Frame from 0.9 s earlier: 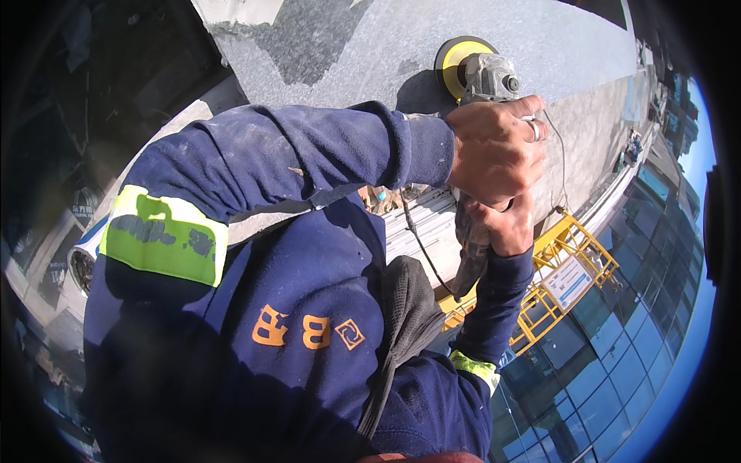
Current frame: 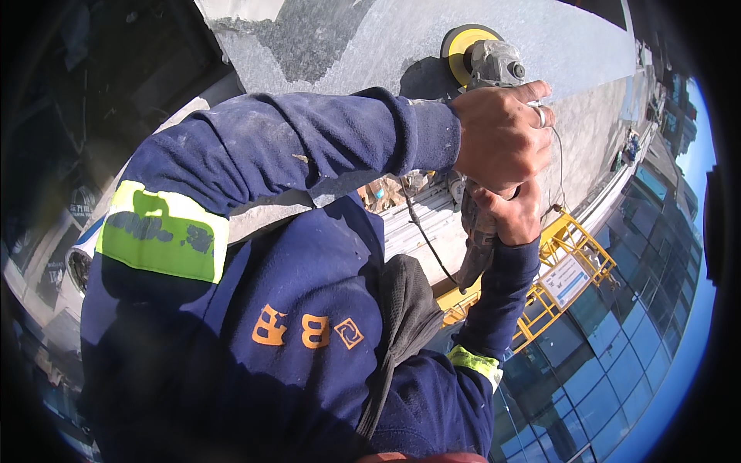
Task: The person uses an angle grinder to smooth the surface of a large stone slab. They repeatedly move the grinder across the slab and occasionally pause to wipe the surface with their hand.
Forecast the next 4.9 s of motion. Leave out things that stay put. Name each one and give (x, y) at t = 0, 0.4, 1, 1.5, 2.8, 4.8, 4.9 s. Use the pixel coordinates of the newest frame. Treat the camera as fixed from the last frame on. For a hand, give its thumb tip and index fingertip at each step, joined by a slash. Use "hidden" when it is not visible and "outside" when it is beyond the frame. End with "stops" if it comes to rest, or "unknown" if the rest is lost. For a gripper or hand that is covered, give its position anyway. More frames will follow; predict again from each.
angle grinder with yellow disc: (492, 137) (496, 133) (491, 132) (485, 131) (475, 139) (488, 134) (482, 135)
left hand: (516, 163)/(527, 149) (518, 155)/(526, 143) (518, 157)/(526, 143) (511, 162)/(520, 148) (503, 170)/(513, 155) (521, 160)/(527, 147) (518, 163)/(522, 149)
right hand: (475, 190)/(497, 153) (477, 183)/(500, 148) (473, 186)/(493, 151) (464, 193)/(485, 155) (457, 202)/(479, 165) (471, 184)/(492, 154) (467, 189)/(486, 156)

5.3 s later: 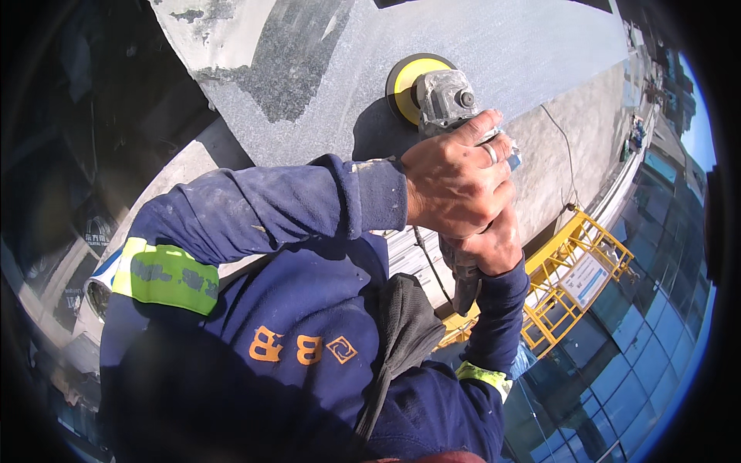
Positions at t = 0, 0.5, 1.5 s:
angle grinder with yellow disc: (455, 168) (507, 161) (517, 215)
left hand: (488, 203)/(489, 183) (537, 162)/(541, 153) (318, 141)/(319, 76)
right hand: (448, 230)/(466, 187) (498, 180)/(516, 157) (522, 231)/(514, 209)

